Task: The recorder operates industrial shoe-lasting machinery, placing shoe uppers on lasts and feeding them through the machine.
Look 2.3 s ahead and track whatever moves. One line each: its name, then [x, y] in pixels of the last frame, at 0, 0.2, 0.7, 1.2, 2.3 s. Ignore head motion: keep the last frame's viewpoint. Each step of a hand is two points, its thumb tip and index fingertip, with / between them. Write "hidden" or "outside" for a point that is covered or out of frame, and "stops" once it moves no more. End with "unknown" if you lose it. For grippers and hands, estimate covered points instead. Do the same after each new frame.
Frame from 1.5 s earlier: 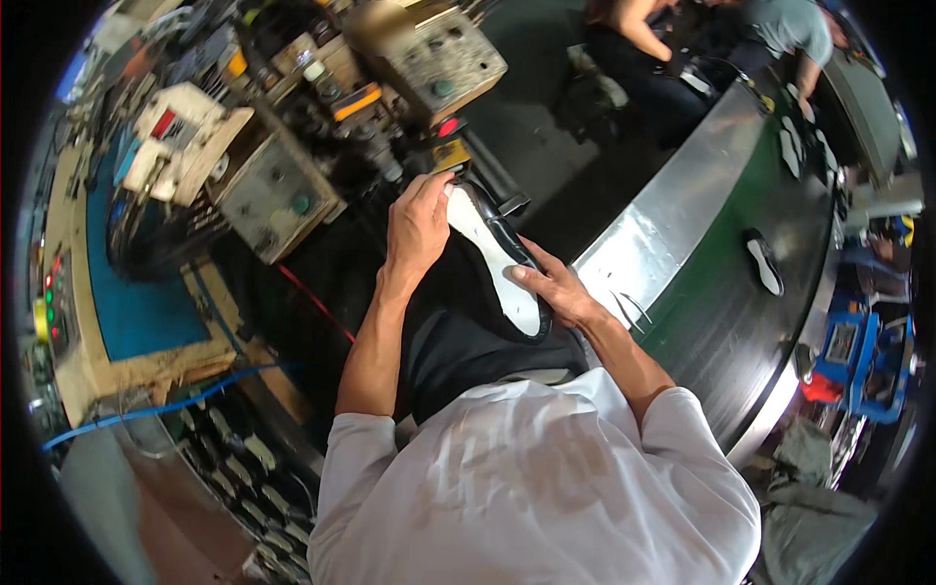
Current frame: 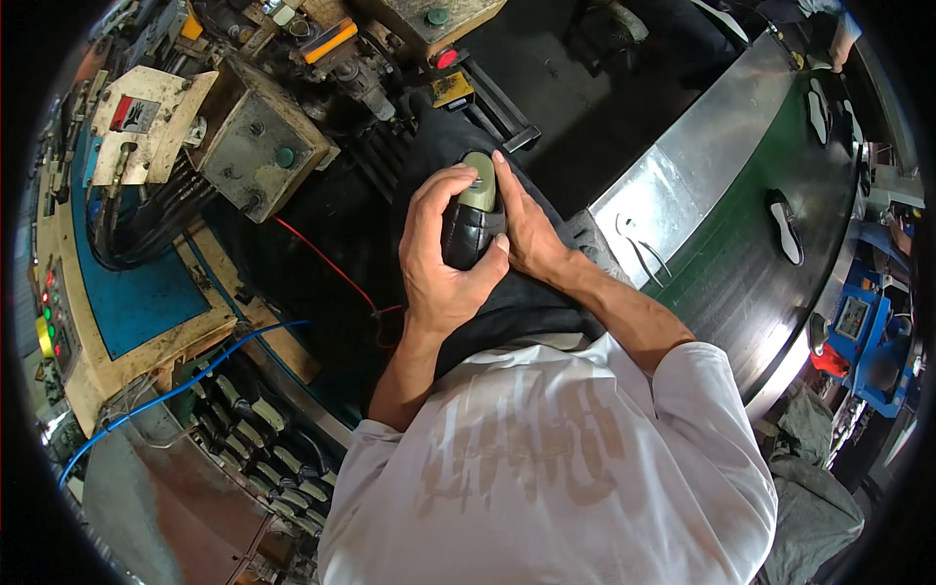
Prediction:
black shoe with white insole on a green last: [472, 214] [475, 214] [478, 165] [478, 178] [466, 168]
left hand: [494, 237]/[471, 176] [491, 266]/[445, 150] [439, 130]/[422, 101] [424, 135]/[421, 128] [415, 133]/[411, 129]
right hand: [488, 229]/[496, 153] [491, 225]/[499, 144] [502, 241]/[504, 158] [506, 256]/[480, 221] [496, 243]/[473, 209]

